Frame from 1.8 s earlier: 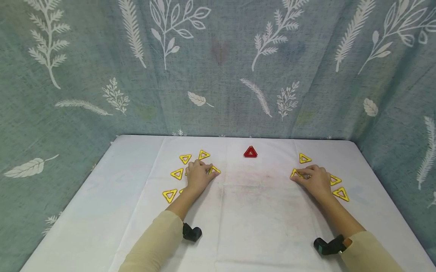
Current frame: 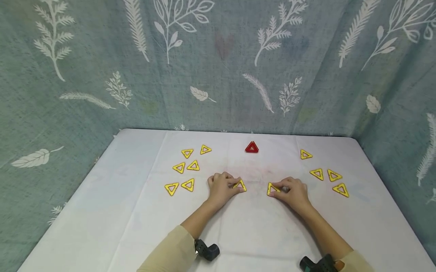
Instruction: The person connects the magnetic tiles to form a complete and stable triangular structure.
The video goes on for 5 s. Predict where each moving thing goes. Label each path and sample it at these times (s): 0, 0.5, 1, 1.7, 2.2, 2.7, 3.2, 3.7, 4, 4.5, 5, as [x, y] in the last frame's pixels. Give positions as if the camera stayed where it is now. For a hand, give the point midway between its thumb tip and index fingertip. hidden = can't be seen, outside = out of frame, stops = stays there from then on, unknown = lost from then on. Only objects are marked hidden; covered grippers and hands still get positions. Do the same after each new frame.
yellow and red triangular magnetic tile: [240, 186] [248, 190] [252, 196] stops
yellow and red triangular magnetic tile: [272, 190] [264, 194] [262, 197] stops
yellow and red triangular magnetic tile: [189, 184] [189, 184] [189, 184] [189, 184] [189, 184] [189, 184] [189, 184] [190, 184] [194, 184] [205, 184] [215, 184]
left hand: [234, 183] [241, 189] [245, 194] [239, 197] [223, 197] [194, 191] [179, 183] [184, 185] [188, 185] [198, 184] [208, 185]
right hand: [263, 189] [254, 193] [253, 196] stops

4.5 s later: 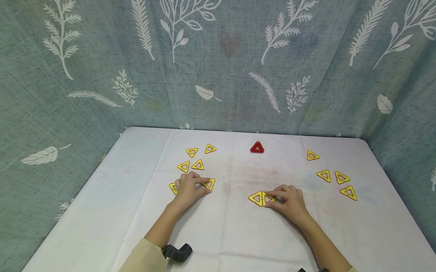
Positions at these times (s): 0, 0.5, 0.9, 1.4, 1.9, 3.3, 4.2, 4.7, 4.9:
yellow and red triangular magnetic tile: [209, 184] [220, 184] [227, 185] [235, 186] [244, 187] [252, 190] stops
left hand: [203, 184] [212, 184] [219, 184] [228, 185] [237, 187] [242, 188] [220, 192] [192, 191] [180, 189]

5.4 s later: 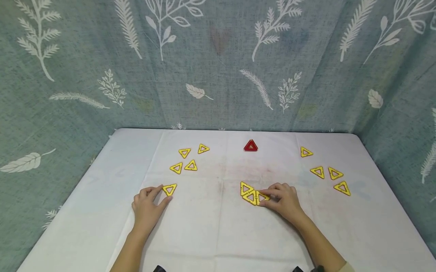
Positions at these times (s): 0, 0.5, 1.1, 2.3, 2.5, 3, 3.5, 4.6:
yellow and red triangular magnetic tile: [170, 190] [178, 192] [189, 195] [218, 200] [221, 201] [233, 202] [245, 206] [247, 206]
left hand: [159, 191] [167, 193] [177, 196] [207, 200] [210, 201] [222, 203] [234, 206] [239, 207]

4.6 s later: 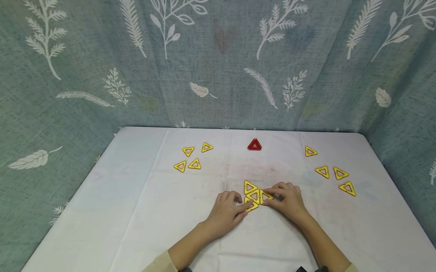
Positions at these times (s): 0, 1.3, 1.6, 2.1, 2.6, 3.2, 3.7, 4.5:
yellow and red triangular magnetic tile: [249, 187] [247, 188] [248, 188] [249, 189] [250, 190] [251, 193] [252, 194] [252, 197]
yellow and red triangular magnetic tile: [250, 205] [250, 206] [250, 207] [248, 206] [249, 207] [252, 208] [255, 210] [256, 213]
left hand: [243, 206] [238, 188] [238, 193] [238, 193] [238, 194] [240, 196] stops
right hand: [254, 197] [259, 197] [259, 198] [260, 199] [257, 195] [251, 196] [250, 196] [248, 209]

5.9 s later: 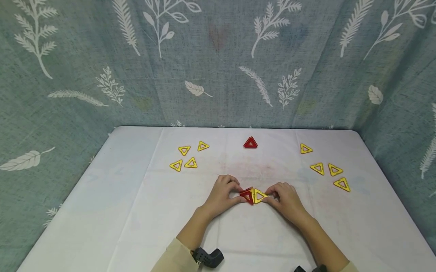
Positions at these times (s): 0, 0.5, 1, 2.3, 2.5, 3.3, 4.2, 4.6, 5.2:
yellow and red triangular magnetic tile: [249, 196] [250, 197] [252, 199] [251, 189] [251, 185] [251, 161] [250, 155] stops
yellow and red triangular magnetic tile: [247, 192] [248, 192] [249, 194] [250, 186] [250, 182] [249, 158] [248, 152] stops
yellow and red triangular magnetic tile: [248, 196] [248, 196] [251, 199] [252, 189] [252, 185] [251, 160] [250, 154] stops
yellow and red triangular magnetic tile: [259, 196] [259, 195] [259, 195] [254, 186] [254, 181] [253, 158] [253, 152] stops
left hand: [235, 196] [236, 196] [237, 198] [239, 189] [239, 184] [237, 161] [236, 155] [226, 159] [212, 166]
right hand: [256, 197] [255, 196] [251, 196] [248, 190] [247, 186] [246, 161] [248, 154] [253, 157] [276, 164]

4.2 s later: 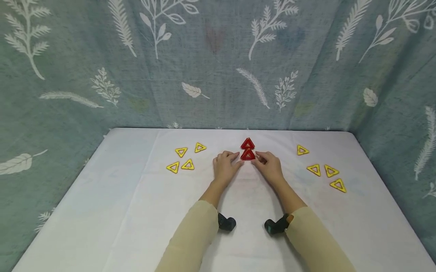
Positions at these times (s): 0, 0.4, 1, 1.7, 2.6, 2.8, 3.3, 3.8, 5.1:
yellow triangular magnetic tile: [188, 165] [188, 165] [188, 165] [188, 165] [190, 166] [192, 168] [198, 172] [206, 178] [226, 186]
yellow triangular magnetic tile: [315, 169] [315, 169] [315, 169] [315, 169] [314, 170] [311, 171] [298, 174] [289, 180] [268, 189]
left hand: [233, 156] [223, 161] [209, 168] [180, 164] [184, 166] [185, 166] [192, 171] [200, 178] [219, 186]
right hand: [245, 156] [250, 158] [274, 166] [298, 173] [305, 168] [301, 170] [290, 173] [280, 178] [257, 187]

